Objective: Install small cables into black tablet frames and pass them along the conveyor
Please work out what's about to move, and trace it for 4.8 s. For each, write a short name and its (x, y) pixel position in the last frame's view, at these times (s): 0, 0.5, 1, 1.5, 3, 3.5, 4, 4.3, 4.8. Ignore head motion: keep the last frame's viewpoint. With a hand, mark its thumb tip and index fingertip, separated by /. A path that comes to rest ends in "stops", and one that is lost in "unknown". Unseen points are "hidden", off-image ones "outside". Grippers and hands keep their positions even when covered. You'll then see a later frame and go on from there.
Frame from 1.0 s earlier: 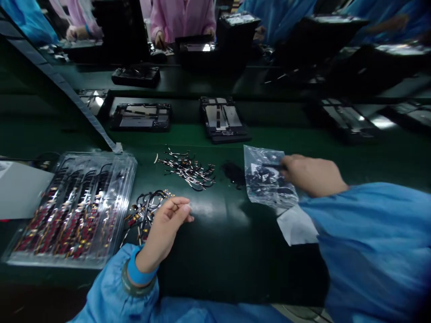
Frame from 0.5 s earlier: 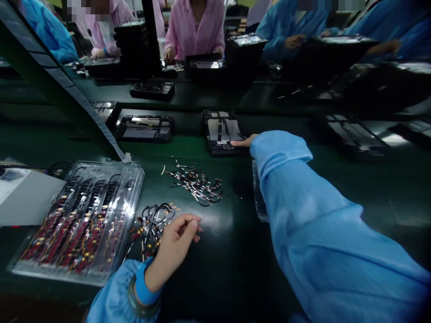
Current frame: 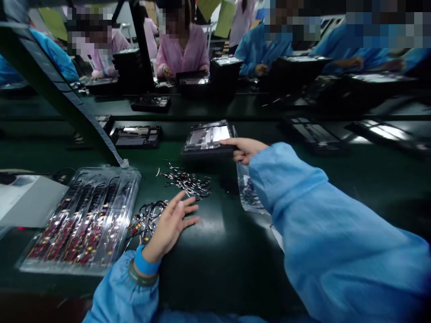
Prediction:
black tablet frame: (214, 208) (214, 250) (225, 274) (232, 268) (223, 266) stops
black tweezers: (319, 211) (376, 245) (302, 218) (295, 217) (241, 229) (237, 230) (234, 234) (235, 235) (248, 222)
left hand: (183, 201)/(186, 193) (181, 229)/(179, 212) (194, 231)/(199, 222) (209, 233)/(214, 223) (230, 246)/(221, 247) (221, 243)/(223, 246) (227, 251)/(222, 254) (225, 257)/(223, 252) (151, 224)/(147, 220)

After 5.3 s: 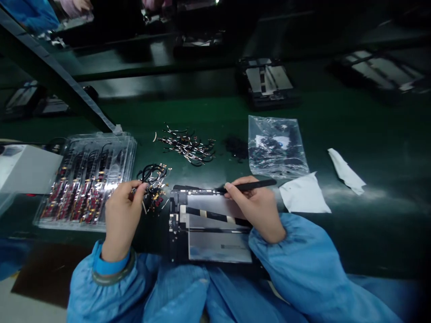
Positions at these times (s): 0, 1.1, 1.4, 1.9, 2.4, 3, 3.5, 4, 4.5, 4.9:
black tweezers: (248, 187) (220, 234) (214, 238) (252, 213) (220, 237) (255, 213) (225, 220) (225, 218) (225, 220) (221, 216)
small black flex cable: (143, 190) (210, 205) (210, 208) (209, 195) (205, 209) (236, 195) (222, 196) (221, 196) (221, 195) (227, 200)
left hand: (145, 185)/(142, 186) (209, 210)/(216, 210) (207, 214)/(214, 215) (220, 210)/(220, 213) (199, 203)/(200, 197) (74, 259)/(68, 267) (87, 258)/(79, 270) (156, 208)/(164, 196) (207, 204)/(220, 199) (208, 205)/(222, 199)
right hand: (225, 184)/(230, 187) (221, 214)/(208, 204) (220, 214)/(209, 207) (226, 207)/(220, 202) (213, 214)/(206, 213) (247, 202)/(240, 195) (236, 208)/(224, 199) (235, 207)/(224, 199) (235, 207)/(225, 199) (247, 212)/(235, 203)

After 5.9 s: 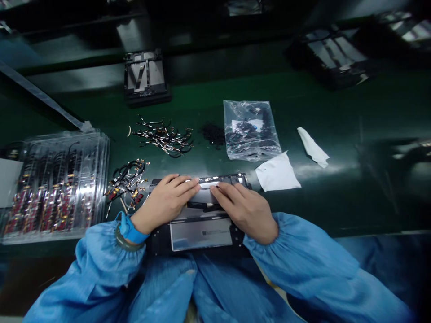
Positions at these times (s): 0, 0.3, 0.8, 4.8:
black tablet frame: (200, 215) (200, 215) (200, 215) (139, 64)
black tweezers: (213, 208) (219, 199) (229, 182) hidden
left hand: (188, 195)/(200, 189) (187, 195)/(199, 190) (187, 196)/(200, 191) (141, 167)/(139, 151)
right hand: (220, 195)/(212, 187) (252, 199)/(239, 188) (214, 180)/(212, 181) (178, 61)/(180, 70)

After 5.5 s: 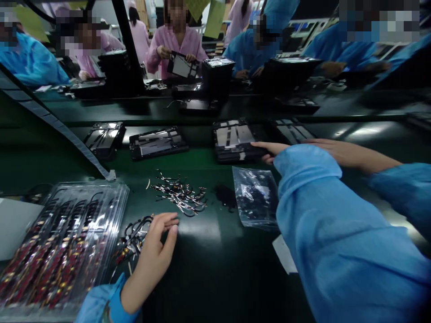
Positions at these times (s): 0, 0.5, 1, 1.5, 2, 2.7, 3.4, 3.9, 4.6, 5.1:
black tablet frame: (237, 140) (219, 221) outside outside stops
black tweezers: hidden hidden (335, 261) (298, 272) (317, 260) (292, 233) (320, 254) (289, 273) (261, 266) (269, 268)
left hand: (175, 226)/(177, 216) (183, 225)/(181, 216) (195, 278)/(201, 269) (247, 281)/(245, 270) (226, 274)/(219, 273) (248, 219)/(246, 215) (252, 244)/(252, 231) (263, 292)/(257, 290) (163, 258)/(161, 248) (68, 276)/(66, 275)
right hand: (266, 135)/(261, 149) (261, 256)/(275, 278) (353, 256)/(325, 251) (283, 264)/(280, 262) (291, 250)/(292, 245) (273, 227)/(273, 223) (292, 244)/(292, 243) (278, 266)/(274, 263) (240, 264)/(240, 264) (242, 265)/(245, 263)

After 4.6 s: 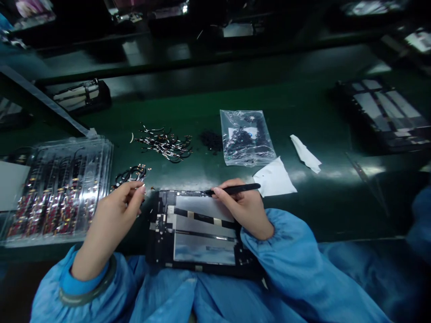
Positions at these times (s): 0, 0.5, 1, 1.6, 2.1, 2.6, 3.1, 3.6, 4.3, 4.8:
black tweezers: (234, 189) (240, 189) (236, 198) (235, 193) (232, 195) (242, 194) (254, 190) (220, 197) (199, 190) (195, 212)
small black flex cable: hidden hidden hidden hidden hidden (130, 205) (99, 192) (93, 194) (185, 188) (180, 194)
left hand: (143, 191)/(144, 187) (63, 214)/(64, 215) (77, 202)/(71, 197) (83, 178)/(80, 179) (79, 175)/(74, 175) (137, 214)/(136, 207) (89, 187)/(90, 188) (87, 191)/(89, 193) (177, 209)/(180, 210) (178, 205)/(178, 205)
right hand: (215, 190)/(217, 191) (218, 191)/(221, 191) (215, 198)/(216, 194) (215, 193)/(217, 191) (214, 195)/(213, 192) (216, 194)/(219, 191) (234, 185)/(231, 190) (204, 194)/(201, 194) (177, 196)/(182, 205) (192, 201)/(187, 203)

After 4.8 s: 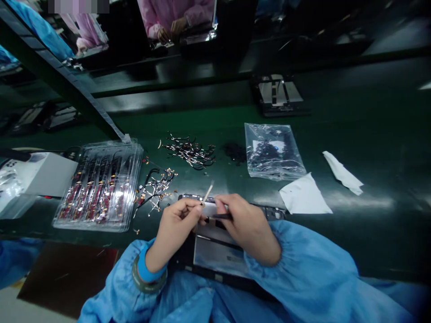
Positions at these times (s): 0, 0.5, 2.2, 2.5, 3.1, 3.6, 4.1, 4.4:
black tweezers: (222, 216) (218, 228) (281, 215) (243, 227) (238, 228) stops
small black flex cable: (207, 197) (208, 195) (254, 199) (236, 204) (230, 205) (234, 203) stops
left hand: (205, 208)/(204, 208) (209, 212)/(216, 215) unknown
right hand: (221, 205)/(214, 206) (219, 214)/(210, 212) (263, 207)/(257, 200) (246, 217)/(235, 206) (239, 221)/(231, 210) (240, 215)/(231, 207) (242, 216)/(233, 207) (249, 218)/(237, 209)

